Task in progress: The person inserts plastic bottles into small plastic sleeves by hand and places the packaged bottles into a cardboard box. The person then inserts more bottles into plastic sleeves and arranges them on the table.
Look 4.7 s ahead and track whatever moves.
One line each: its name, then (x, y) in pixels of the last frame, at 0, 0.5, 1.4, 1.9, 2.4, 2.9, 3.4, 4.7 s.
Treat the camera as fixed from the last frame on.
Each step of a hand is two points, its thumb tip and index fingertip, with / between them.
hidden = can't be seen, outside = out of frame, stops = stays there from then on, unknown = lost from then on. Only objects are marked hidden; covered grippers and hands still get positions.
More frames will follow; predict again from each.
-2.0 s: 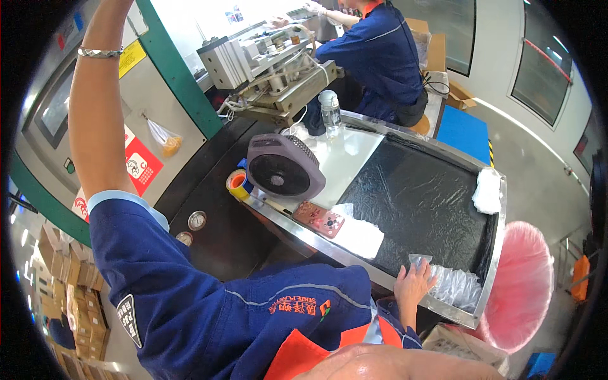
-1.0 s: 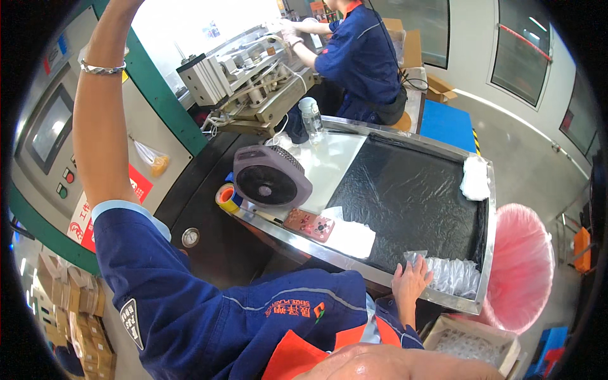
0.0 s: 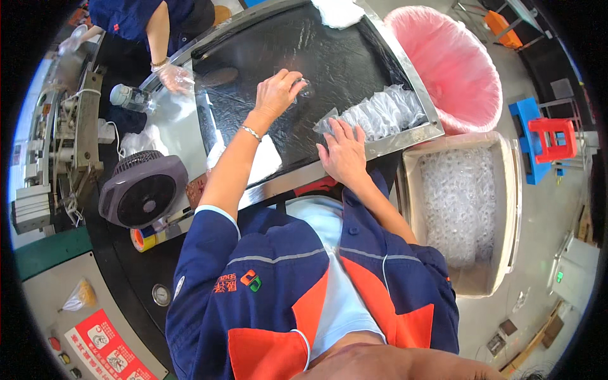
small clear plastic bottle: (296, 87) (283, 98) (267, 161) (272, 163) (273, 161) (280, 164) (304, 132) (313, 139)
small clear plastic bottle: (306, 89) (293, 99) (293, 99) (293, 99) (293, 99) (293, 99) (293, 99) (255, 164)
small plastic sleeve: hidden hidden (264, 165) (268, 164) (270, 161) (278, 164) (301, 132) (313, 139)
left hand: (303, 86)/(298, 76) (263, 161)/(252, 160) (262, 165)/(262, 165) (266, 162)/(268, 164) (265, 164)/(263, 165) (280, 176)/(279, 176) (268, 164)/(261, 158) (294, 190)/(293, 189)
right hand: (321, 148)/(327, 135) (303, 134)/(296, 114) (274, 152)/(269, 155) (280, 156)/(272, 159) (282, 156)/(282, 154) (285, 156)/(282, 155) (303, 141)/(302, 131) (272, 162)/(267, 158)

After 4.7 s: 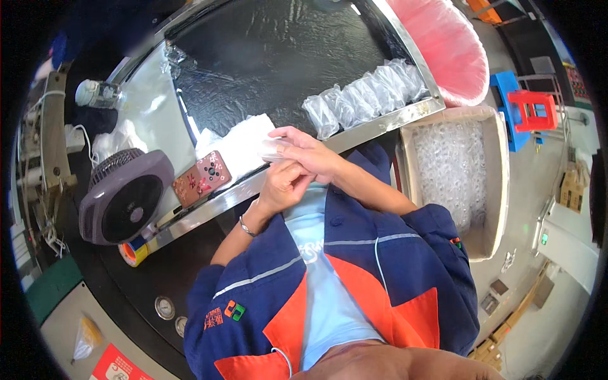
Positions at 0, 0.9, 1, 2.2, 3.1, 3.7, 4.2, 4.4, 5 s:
small clear plastic bottle: (275, 149) (312, 117) (311, 116) hidden hidden hidden hidden hidden hidden
small plastic sleeve: (272, 150) (308, 117) (307, 115) hidden hidden hidden hidden hidden hidden
bunch of sleeved bottles: (371, 95) (371, 95) (371, 95) (347, 98) (347, 88) (468, 173) (471, 168) (471, 162) hidden
small bunch of sleeved bottles: hidden hidden hidden (415, 82) (415, 82) (415, 82) (415, 82) (415, 82) (394, 77)
bunch of sleeved bottles: hidden (333, 107) (333, 107) (308, 108) (305, 111) (310, 108) stops
left hand: (304, 173)/(304, 172) (233, 231)/(235, 230) (232, 231)/(234, 231) (310, 111)/(286, 85) (292, 111)/(286, 84) (284, 100)/(286, 78) (291, 106)/(292, 80) stops
right hand: (278, 145)/(270, 140) (311, 138)/(309, 131) (310, 137)/(308, 131) (339, 110)/(354, 75) (334, 114)/(351, 75) (462, 161)/(477, 165) (466, 157)/(479, 165) (467, 149)/(480, 158) (391, 83)/(396, 77)

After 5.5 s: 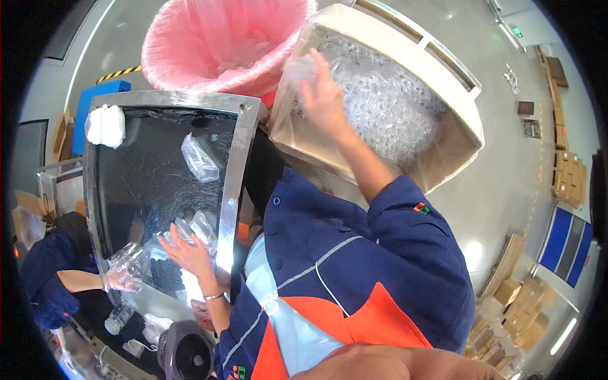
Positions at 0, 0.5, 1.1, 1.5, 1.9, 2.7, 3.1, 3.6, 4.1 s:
small bunch of sleeved bottles: (300, 72) (322, 48) (321, 57) hidden hidden hidden hidden hidden hidden
right hand: (298, 80)/(300, 62) (314, 54)/(321, 42) (312, 66)/(319, 51) (349, 76)/(355, 52) (363, 85)/(363, 63) (354, 85)/(366, 67) (356, 85)/(368, 67) (334, 71)/(347, 54) (318, 59)/(331, 42)

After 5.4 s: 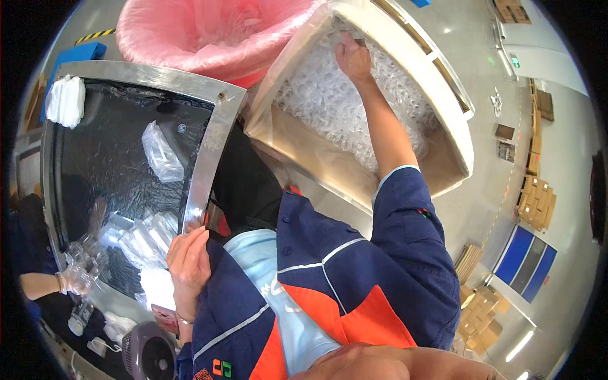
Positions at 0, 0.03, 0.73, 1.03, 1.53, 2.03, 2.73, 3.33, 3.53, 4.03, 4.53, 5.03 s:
bottle in plastic sleeve: (162, 153) (162, 153) (162, 153) (162, 153) (162, 153) (162, 154) (166, 214) (156, 218) (159, 216) hidden hidden hidden
bunch of sleeved bottles: (149, 239) (149, 239) (149, 239) (149, 239) (149, 239) (152, 239) (153, 233) (159, 232) (160, 230) (136, 221) (371, 90) (348, 81)
right hand: (336, 47)/(341, 35) (334, 48)/(340, 35) (343, 50)/(344, 43) (335, 52)/(345, 38) (349, 50)/(363, 39) (160, 157)/(148, 139) (174, 229)/(155, 210) (177, 248)/(134, 224) (177, 240)/(135, 230) (156, 227)/(124, 224) (365, 108)/(384, 78) (360, 91)/(373, 71)

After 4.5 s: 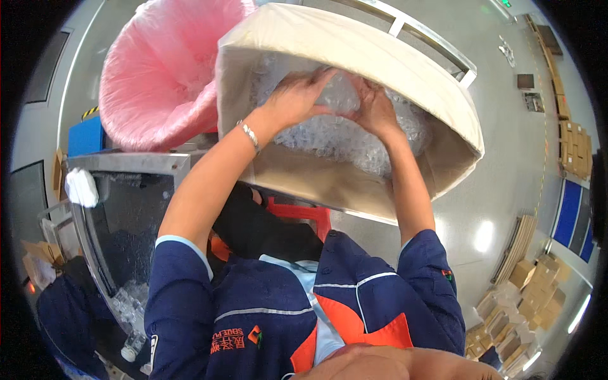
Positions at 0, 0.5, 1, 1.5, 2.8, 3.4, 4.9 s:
bunch of sleeved bottles: (338, 92) (319, 90) (320, 86) hidden hidden hidden hidden
cluster of clear plastic bottles: (131, 302) (131, 302) (131, 302) (131, 302) (131, 300) (135, 291) (141, 281)
left hand: (326, 111)/(327, 71) (313, 80)/(314, 56) (316, 76)/(318, 55) (250, 207)/(243, 179) (147, 313)/(140, 320) (133, 317)/(130, 302) (198, 311)/(199, 312)
right hand: (340, 113)/(348, 74) (332, 96)/(341, 69) (325, 86)/(335, 75) (341, 77)/(350, 60) (110, 284)/(112, 277) (109, 286)/(125, 290) (166, 260)/(148, 253)

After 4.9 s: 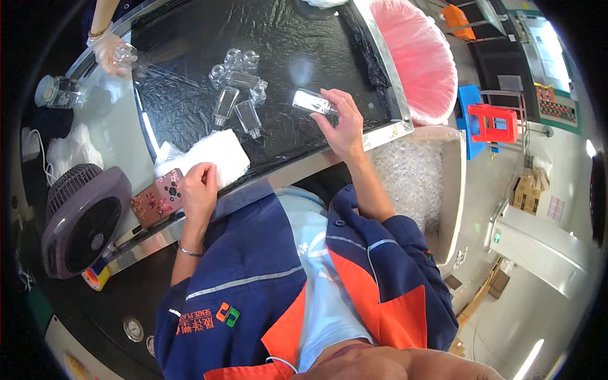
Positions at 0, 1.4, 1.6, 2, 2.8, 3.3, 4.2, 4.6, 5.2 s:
small clear plastic bottle: (313, 102) (247, 162) (251, 160) (310, 107) (344, 113) stops
small plastic sleeve: (209, 169) (239, 163) (245, 160) (307, 107) (344, 114) stops
small clear plastic bottle: (258, 92) (258, 92) (258, 92) (258, 92) (291, 107) (252, 172) (305, 111) (322, 121) (322, 121)
small plastic sleeve: hidden hidden hidden hidden (218, 166) (238, 158) (302, 110) (321, 120) (321, 120)
small clear plastic bottle: (249, 118) (249, 118) (249, 118) (249, 118) (249, 118) (249, 118) (249, 118) (258, 102) (256, 159)
left hand: (214, 168)/(211, 170) (260, 179)/(262, 179) (265, 180)/(265, 178) (239, 170)/(231, 167) (222, 164)/(221, 165) (239, 162)/(241, 160) (246, 168)/(237, 162) (220, 163)/(218, 164) (221, 170)/(221, 170)
right hand: (313, 115)/(323, 93) (264, 156)/(249, 145) (264, 155)/(249, 143) (310, 123)/(305, 112) (288, 118)/(298, 97) (262, 168)/(249, 144) (296, 128)/(295, 116) (246, 127)/(262, 109) (238, 169)/(222, 159)

